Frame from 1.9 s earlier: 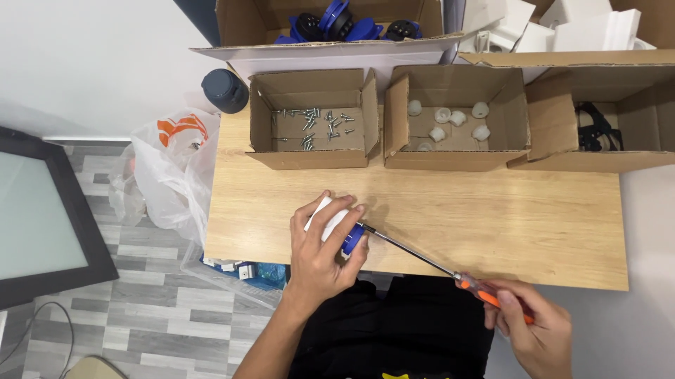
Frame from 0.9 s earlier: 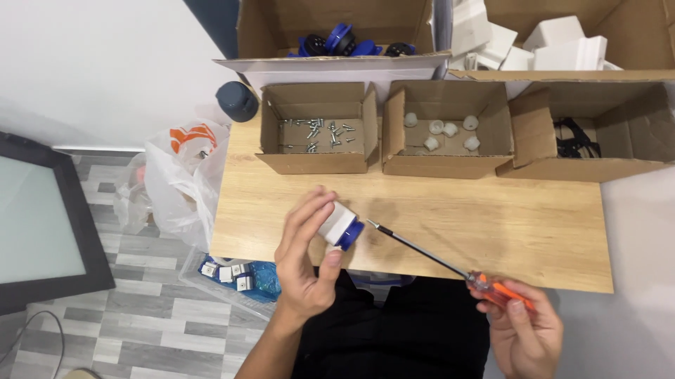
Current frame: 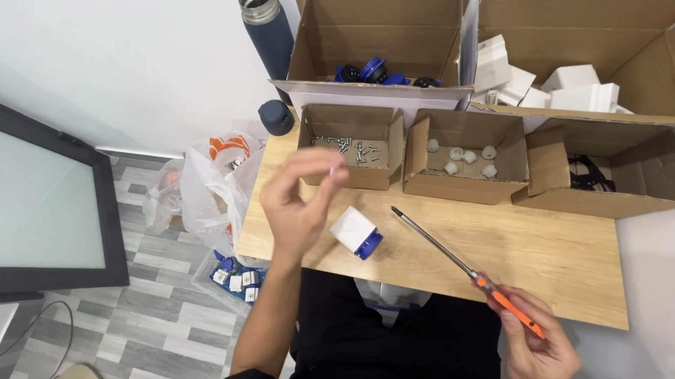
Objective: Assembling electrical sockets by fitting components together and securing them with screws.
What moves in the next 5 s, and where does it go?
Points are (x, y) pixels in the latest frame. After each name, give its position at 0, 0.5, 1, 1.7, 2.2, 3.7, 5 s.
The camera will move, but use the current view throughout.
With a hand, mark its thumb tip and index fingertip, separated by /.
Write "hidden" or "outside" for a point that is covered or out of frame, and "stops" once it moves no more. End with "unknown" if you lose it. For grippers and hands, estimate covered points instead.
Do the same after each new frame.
orange-handled screwdriver: (477, 278) (459, 261) (431, 232) (436, 236) stops
white socket housing: (352, 228) (352, 228) (359, 232) (322, 205) (331, 206) stops
blue flip-lid socket with black back: (369, 244) (369, 244) (374, 243) (414, 255) (451, 254) (461, 273) (532, 57)
black square gasket: hidden hidden hidden (424, 257) (449, 254) outside hidden
left hand: (344, 173)/(339, 167) (348, 210)/(351, 195) (364, 222)/(375, 216) (330, 218)/(326, 205) (437, 270)/(438, 255) (673, 163)/outside (517, 135)/outside
right hand: (505, 309)/(510, 298) (480, 287)/(485, 278) (409, 268)/(423, 239) (408, 280)/(424, 236) (480, 251)/(452, 224) (488, 271)/(441, 239) (571, 27)/(495, 27)

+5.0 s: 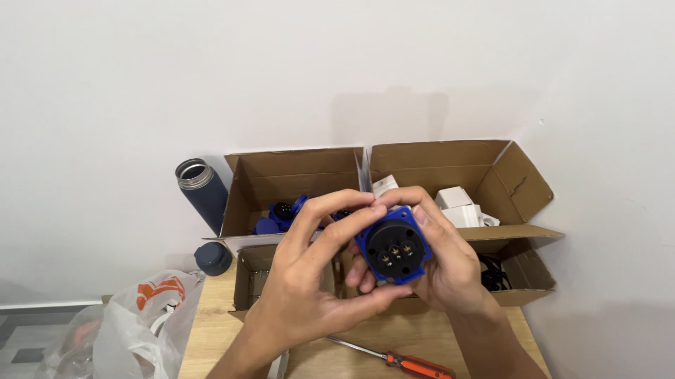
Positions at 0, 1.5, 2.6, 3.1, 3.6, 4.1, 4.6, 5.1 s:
blue flip-lid socket with black back: (393, 248) (344, 229) (362, 262) (388, 279) (393, 287) (388, 280) (383, 270) (372, 263)
left hand: (408, 287)/(380, 208) (326, 257)/(330, 169) (317, 228)/(387, 226) (351, 243)/(412, 246) (365, 259)/(420, 254) (355, 258)/(412, 245) (348, 248)/(404, 238) (329, 247)/(384, 225)
right hand: (418, 213)/(374, 208) (394, 258)/(401, 220) (363, 299)/(384, 254) (430, 288)/(424, 245) (460, 245)/(444, 240) (455, 257)/(437, 240) (441, 283)/(426, 243) (391, 296)/(395, 262)

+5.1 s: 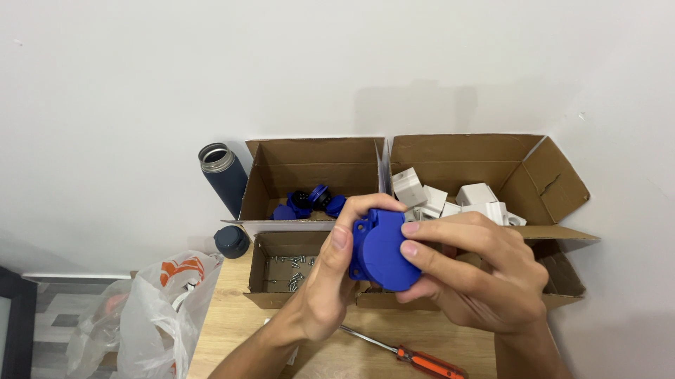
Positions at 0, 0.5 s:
right hand: (403, 285)/(409, 251) (388, 283)/(398, 254)

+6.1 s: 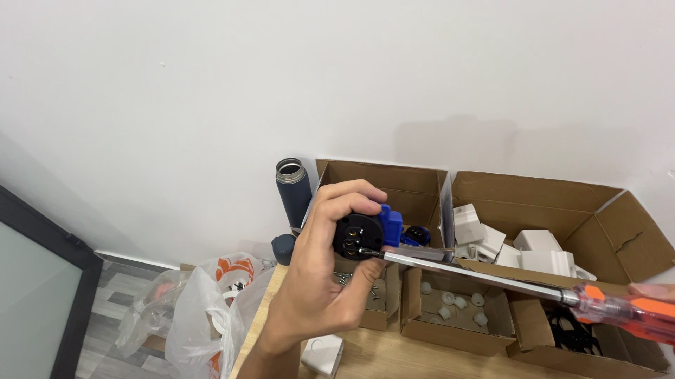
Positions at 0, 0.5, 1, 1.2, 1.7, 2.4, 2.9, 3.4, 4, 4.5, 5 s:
orange-handled screwdriver: hidden hidden (643, 343) (635, 324) (506, 306) (525, 317) (525, 304) (325, 357) (481, 282) (487, 281) (493, 286)
white socket housing: (322, 355) (322, 355) (322, 355) (322, 355) (322, 355) (322, 355) (322, 355) (320, 346) (434, 270) (448, 269) (437, 256)
blue flip-lid socket with black back: (366, 234) (374, 231) (385, 231) (409, 247) (434, 275) (447, 283) (359, 206) (356, 223) hidden hidden hidden
left hand: (377, 254)/(373, 211) (381, 246)/(382, 210) (421, 265)/(381, 205) (436, 285)/(411, 224) (400, 284)/(455, 254) (433, 310)/(453, 255) (371, 222)/(367, 182) (367, 207)/(360, 188) (391, 284)/(404, 211) (412, 283)/(444, 231) (397, 262)/(436, 210)

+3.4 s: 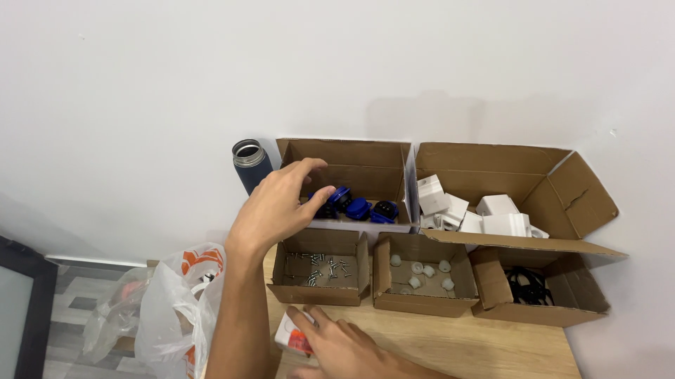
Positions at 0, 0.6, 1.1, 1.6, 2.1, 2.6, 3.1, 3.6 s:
orange-handled screwdriver: (301, 342) (447, 255) (453, 254) (458, 259) (476, 265) (475, 261) (465, 254) (461, 265)
white socket housing: (294, 333) (400, 249) (409, 249) (395, 237) (405, 258) (404, 261) (410, 248) (403, 217)
left hand: (331, 188)/(323, 168) (353, 270)/(364, 190) (377, 265)/(406, 208) (361, 244)/(397, 187) (378, 253)/(412, 201) (372, 271)/(410, 196) (390, 314)/(408, 198) (390, 267)/(397, 177)
right hand: (293, 374)/(290, 308) (430, 253)/(398, 214) (433, 248)/(406, 210) (441, 259)/(414, 214) (446, 262)/(439, 234) (449, 254)/(434, 236) (450, 225)/(435, 231) (455, 214)/(416, 195)

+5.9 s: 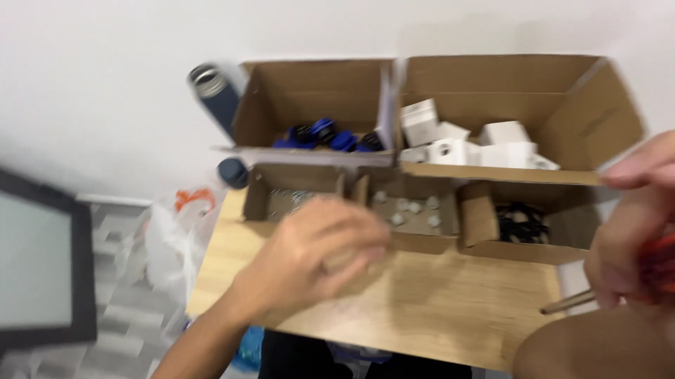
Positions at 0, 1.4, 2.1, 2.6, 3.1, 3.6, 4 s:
orange-handled screwdriver: (643, 279) hidden hidden (307, 263) (306, 276) stops
assembled blue and white socket: hidden (235, 345) (205, 339) (166, 331) (257, 307) (339, 310) (338, 306)
left hand: (376, 255)/(386, 241) (247, 346)/(229, 346) (265, 344)/(259, 338) (173, 343)/(155, 321) (265, 327)/(238, 296) (344, 300)/(345, 287) (331, 308)/(342, 286)

